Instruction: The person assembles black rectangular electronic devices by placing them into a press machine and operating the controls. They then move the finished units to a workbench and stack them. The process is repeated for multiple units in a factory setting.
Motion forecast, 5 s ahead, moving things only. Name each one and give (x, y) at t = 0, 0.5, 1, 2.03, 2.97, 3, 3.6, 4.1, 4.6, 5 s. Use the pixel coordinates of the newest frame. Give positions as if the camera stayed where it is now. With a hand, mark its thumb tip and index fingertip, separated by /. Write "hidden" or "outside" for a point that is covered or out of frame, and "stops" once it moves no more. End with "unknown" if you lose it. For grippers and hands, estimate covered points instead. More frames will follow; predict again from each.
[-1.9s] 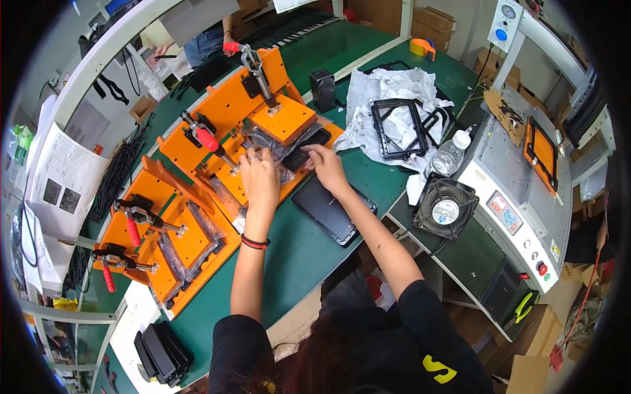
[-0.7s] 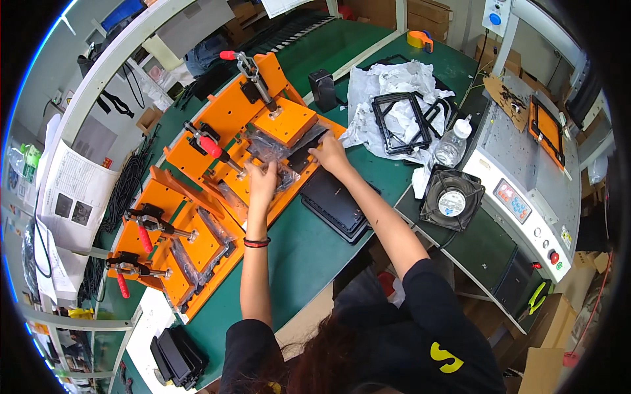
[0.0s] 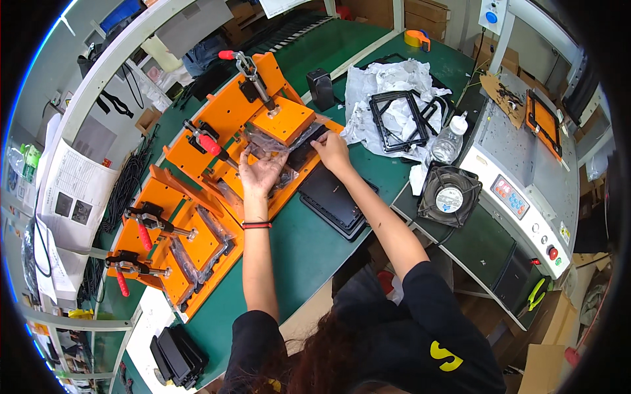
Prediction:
black tablet back shell: (306, 150) (307, 150) (316, 160) (337, 193) stops
red-handled toggle clamp: (229, 54) (229, 54) (229, 54) (223, 57) (264, 79) (264, 79) (264, 79) (274, 79) (269, 85) (269, 85)
left hand: (248, 147)/(270, 143) (246, 129)/(259, 121) (244, 122)/(256, 112) (201, 33)/(196, 53) (301, 191)/(285, 170) (304, 202)/(287, 187) (319, 211)/(299, 204) unknown
right hand: (309, 144)/(316, 145) (310, 144)/(317, 148) (337, 163)/(338, 173) (369, 208)/(368, 199) (361, 161)/(360, 155) (355, 157)/(355, 152) (335, 159)/(334, 149) (248, 70)/(268, 54) (349, 164)/(343, 166) (335, 173)/(333, 165)

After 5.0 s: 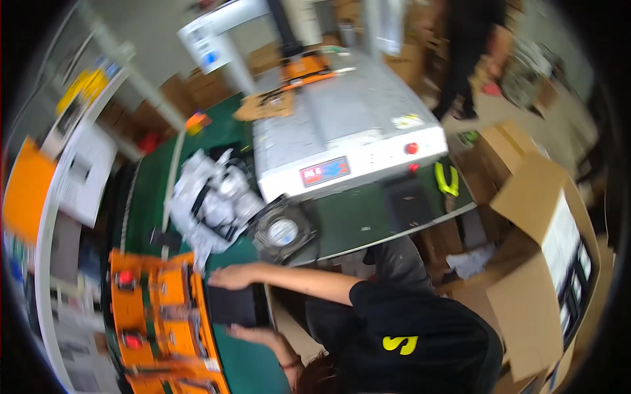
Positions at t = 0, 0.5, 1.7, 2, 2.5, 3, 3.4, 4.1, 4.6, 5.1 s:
black rectangular plastic frame: hidden hidden (391, 264) (328, 297) (368, 243) (391, 217) (390, 217) (373, 227) (398, 216) (397, 253)
black rectangular plastic frame: (306, 67) (306, 67) (306, 67) (306, 67) (306, 67) (306, 67) (306, 67) (306, 67) (306, 67) (296, 86)
left hand: (232, 329)/(228, 325) (356, 226)/(346, 209) (413, 277)/(370, 255) (324, 328)/(285, 278) (343, 281)/(336, 202) (353, 209)/(359, 217) (343, 211)/(349, 222) (343, 213)/(349, 221) (334, 127)/(297, 117) (322, 96)/(263, 94)
right hand: (214, 294)/(211, 288) (561, 211)/(563, 200) (413, 276)/(397, 276) (394, 293)/(376, 275) (417, 267)/(410, 259) (431, 264)/(428, 262) (429, 264)/(425, 263) (415, 265)/(410, 259) (430, 252)/(426, 248) (431, 278)/(427, 276)

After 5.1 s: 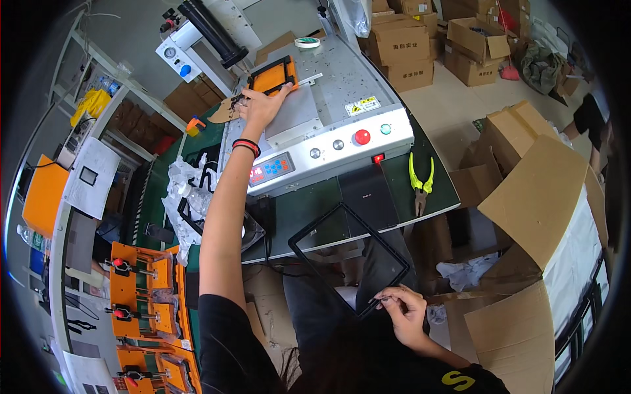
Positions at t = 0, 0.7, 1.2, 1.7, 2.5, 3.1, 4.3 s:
black rectangular plastic frame: (349, 259) (354, 257) (375, 246) (389, 210) (257, 107) (261, 97) (261, 97)
black rectangular plastic frame: (272, 78) (275, 79) (271, 85) (251, 83) (183, 283) (193, 272) (273, 316)
left hand: (291, 86)/(238, 90) (292, 77)/(238, 83) (288, 80)/(262, 86) (253, 82)/(232, 97) (195, 328)/(189, 282) (199, 320)/(207, 267) (284, 318)/(323, 303)
right hand: (383, 297)/(378, 292) (382, 300)/(377, 295) (400, 290)/(396, 285) (412, 264)/(407, 258) (273, 110)/(282, 94) (382, 148)/(393, 128) (339, 222)/(354, 191)

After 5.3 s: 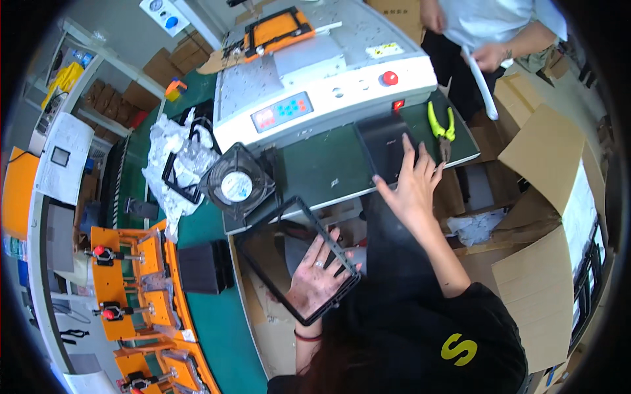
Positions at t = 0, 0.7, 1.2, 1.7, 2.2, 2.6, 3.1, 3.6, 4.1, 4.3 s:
black rectangular plastic frame: (298, 260) (293, 257) (281, 246) (278, 255) (281, 257) (285, 244) (238, 273) (222, 302) (210, 347) (208, 350)
flat black back panel with logo: (388, 146) (425, 122) (339, 204) (275, 254) (280, 253) (285, 243) (236, 273) (220, 302) (208, 348) (206, 351)
left hand: (287, 288)/(324, 231) (279, 271)/(315, 230) (266, 284)/(299, 212) (269, 281)/(290, 218) (269, 291)/(288, 217) (283, 286)/(293, 213) (221, 313)/(229, 243) (224, 319)/(218, 310) (217, 364)/(214, 357) (216, 374)/(213, 372)
right hand: (381, 178)/(411, 137) (464, 140)/(428, 131) (381, 265)/(348, 200) (319, 298)/(292, 252) (315, 295)/(289, 250) (319, 272)/(296, 238) (265, 244)/(242, 218) (197, 282)/(200, 284) (239, 354)/(216, 351) (237, 357)/(219, 357)

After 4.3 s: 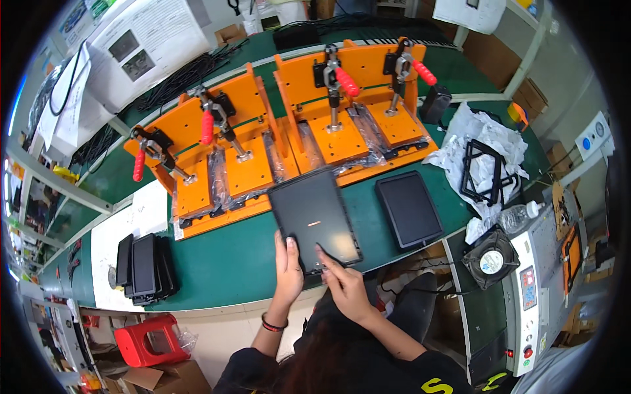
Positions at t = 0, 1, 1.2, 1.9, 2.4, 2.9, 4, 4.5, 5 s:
red-handled toggle clamp: (346, 82) (317, 25) (321, 23) (321, 23) (321, 23) (321, 23) (321, 23) (343, 80) (378, 90)
black rectangular plastic frame: (314, 224) (350, 193) (345, 167) (347, 161) (344, 160) (344, 160) hidden hidden hidden
flat black back panel with logo: (314, 224) (350, 193) (345, 167) (347, 161) (344, 160) (344, 160) hidden hidden hidden
black tablet back shell: hidden hidden hidden hidden (344, 165) (343, 163) (417, 206) (419, 204) (417, 210)
left hand: (281, 237)/(273, 221) (347, 11)/(322, 21) (329, 37)/(304, 21) (304, 136)/(309, 135) (294, 120)/(311, 126) (290, 115)/(307, 118) outside (386, 78)/(377, 76) (414, 225)/(422, 199)
right hand: (326, 272)/(319, 249) (355, 224)/(347, 210) (344, 170)/(337, 164) (344, 153)/(338, 153) (345, 153)/(335, 158) (341, 152)/(334, 160) (424, 233)/(414, 241) (427, 227)/(416, 237) (429, 242)/(423, 249)

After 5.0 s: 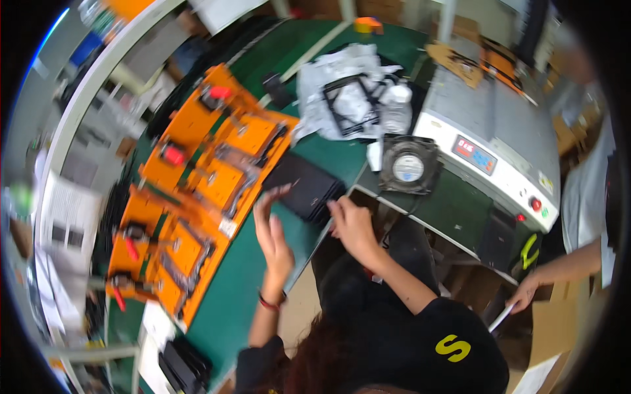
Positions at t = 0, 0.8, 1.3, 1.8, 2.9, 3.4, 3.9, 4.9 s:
black rectangular plastic frame: hidden outside hidden (494, 234) (455, 221) (470, 230) (477, 234) (457, 226)
left hand: (272, 216)/(270, 190) (462, 207)/(470, 206) (461, 211)/(464, 202) (478, 283)/(473, 222) (406, 208)/(411, 207) (429, 210)/(436, 219) (421, 214)/(431, 217) (417, 201)/(436, 206)

